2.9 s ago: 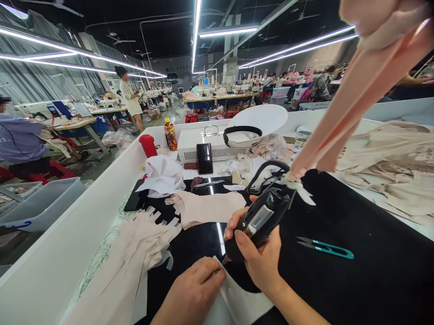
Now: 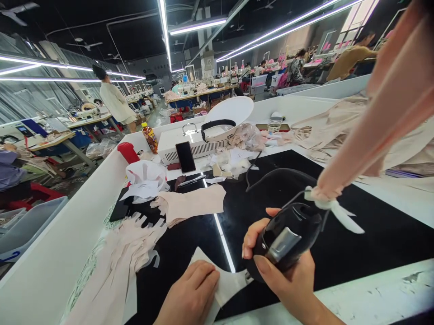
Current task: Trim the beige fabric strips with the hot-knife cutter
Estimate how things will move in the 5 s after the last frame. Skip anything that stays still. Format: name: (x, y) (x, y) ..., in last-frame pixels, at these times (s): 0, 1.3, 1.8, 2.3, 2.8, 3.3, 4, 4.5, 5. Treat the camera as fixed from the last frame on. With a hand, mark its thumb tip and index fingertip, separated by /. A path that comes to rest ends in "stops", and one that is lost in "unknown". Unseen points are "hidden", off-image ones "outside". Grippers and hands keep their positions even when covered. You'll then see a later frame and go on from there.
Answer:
black hot-knife cutter: (283, 242) (241, 235) (272, 238) (291, 241) (269, 237) (257, 237) (250, 234) (282, 197) (279, 192)
beige fabric piece: (221, 285) (216, 285) (194, 273) (191, 280) (192, 282) (189, 283) (188, 284) (184, 288) (188, 252)
left hand: (214, 282)/(221, 276) (215, 291)/(222, 276) (223, 288)/(228, 280) (227, 292)/(235, 284) (224, 295)/(234, 284) (222, 292)/(234, 282) (221, 293)/(234, 282) (226, 263)/(227, 271) (186, 205)/(190, 201)
right hand: (255, 248)/(267, 214) (224, 240)/(238, 219) (244, 239)/(263, 208) (255, 249)/(273, 215) (243, 244)/(259, 219) (237, 242)/(253, 218) (231, 237)/(247, 214) (289, 229)/(313, 215) unknown

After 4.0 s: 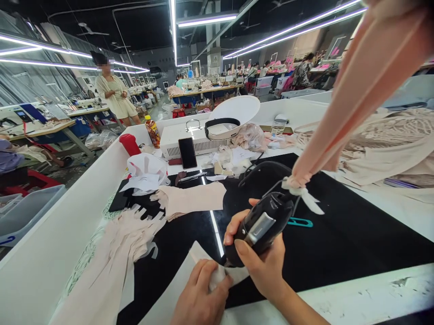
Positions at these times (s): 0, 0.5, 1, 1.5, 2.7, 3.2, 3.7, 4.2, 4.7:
black hot-knife cutter: (260, 227) (289, 195) (286, 190) stops
beige fabric piece: (184, 275) (180, 279) (187, 245) (194, 199) stops
beige fabric piece: hidden hidden hidden hidden (94, 296) (141, 280) (182, 278) stops
left hand: (216, 286)/(230, 276) (223, 258)/(223, 265) (187, 199)/(190, 195) (176, 186)/(173, 182) (97, 242)/(105, 249) (141, 249)/(144, 261) (186, 254)/(188, 265) unknown
right hand: (232, 232)/(249, 211) (288, 228)/(313, 216) unknown

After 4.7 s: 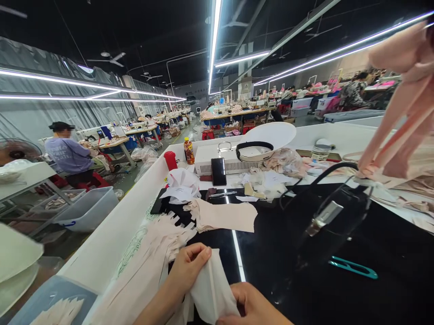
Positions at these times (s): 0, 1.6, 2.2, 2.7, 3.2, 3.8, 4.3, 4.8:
black hot-knife cutter: (330, 218) (330, 218) (331, 250) (319, 269) (321, 270) (319, 268) (315, 266) (315, 266)
beige fabric piece: (212, 291) (215, 278) (212, 280) stops
left hand: (213, 244)/(205, 264) (261, 312)/(266, 320) (262, 311)/(263, 312) (264, 313)/(265, 308) (262, 312)/(265, 310) (262, 311)/(264, 312) (258, 306)/(262, 309) (258, 305)/(261, 307)
right hand: (220, 323)/(234, 322) (371, 259)/outside (300, 258)/(307, 236) (300, 287)/(299, 258) (299, 286)/(298, 260) (297, 283)/(299, 256) (296, 280)/(297, 258) (295, 283)/(296, 256)

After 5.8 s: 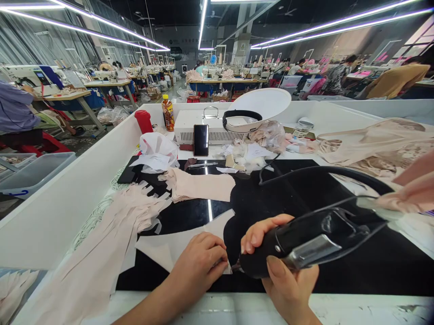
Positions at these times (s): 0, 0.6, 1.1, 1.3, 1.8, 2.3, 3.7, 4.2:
black hot-knife cutter: (304, 241) (301, 244) (299, 248) (317, 249) (319, 217) (316, 229) (315, 228) (313, 228)
beige fabric piece: (182, 245) (182, 245) (182, 245) (184, 251) (179, 257) stops
left hand: (224, 263)/(227, 266) (225, 262)/(227, 265) (222, 262)/(227, 268) (222, 285)/(222, 293) (229, 260)/(240, 266) (244, 250)/(242, 258) (236, 242)/(236, 257) (236, 246)/(238, 260)
right hand: (268, 251)/(274, 226) (265, 251)/(270, 226) (263, 256)/(269, 231) (279, 251)/(281, 226) (288, 217)/(295, 205) (287, 228)/(294, 213) (281, 229)/(294, 217) (278, 227)/(293, 215)

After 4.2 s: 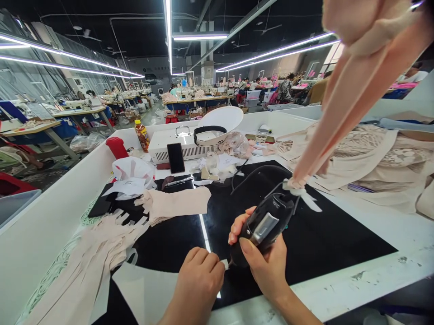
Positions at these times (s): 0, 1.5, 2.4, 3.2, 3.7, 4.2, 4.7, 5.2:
black hot-knife cutter: (262, 227) (262, 223) (267, 232) (265, 227) (265, 228) (268, 228) (265, 225) (252, 229)
left hand: (217, 260)/(220, 275) (220, 264)/(224, 276) (220, 269)/(225, 276) (214, 282)/(219, 281) (216, 284)/(220, 286) (218, 285)/(223, 285) (221, 288)/(224, 280) (221, 288)/(225, 279)
right hand: (237, 232)/(248, 218) (239, 226)/(249, 213) (245, 235)/(253, 219) (241, 233)/(251, 216) (241, 233)/(252, 216) (242, 234)/(253, 218) (242, 231)/(250, 215) (227, 235)/(237, 218)

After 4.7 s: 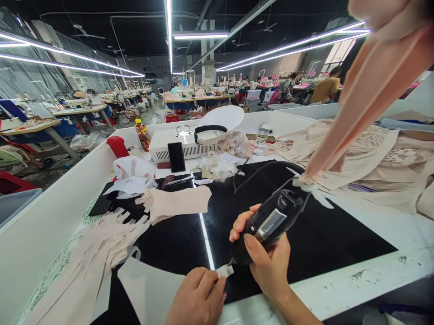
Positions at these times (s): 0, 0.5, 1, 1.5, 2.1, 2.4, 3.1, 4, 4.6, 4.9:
black hot-knife cutter: (267, 224) (253, 228) (262, 228) (265, 235) (272, 235) (268, 236) (289, 243) (300, 262) (302, 265) (303, 267)
beige fabric piece: (163, 290) (163, 290) (163, 291) (162, 290) (163, 290) (163, 290) (168, 272) (172, 273) stops
left hand: (222, 287)/(225, 279) (222, 286)/(226, 277) (222, 287)/(225, 279) (219, 288)/(224, 285) (220, 291)/(224, 285) (215, 290)/(223, 284) (189, 282)/(208, 264) (213, 288)/(216, 277) (220, 297)/(218, 275) (213, 300)/(216, 280)
right hand: (243, 230)/(251, 214) (228, 234)/(238, 217) (240, 232)/(249, 216) (244, 241)/(249, 221) (248, 240)/(254, 223) (245, 239)/(251, 224) (254, 250)/(265, 231) (253, 264)/(267, 245) (254, 268)/(270, 249) (253, 269)/(268, 250)

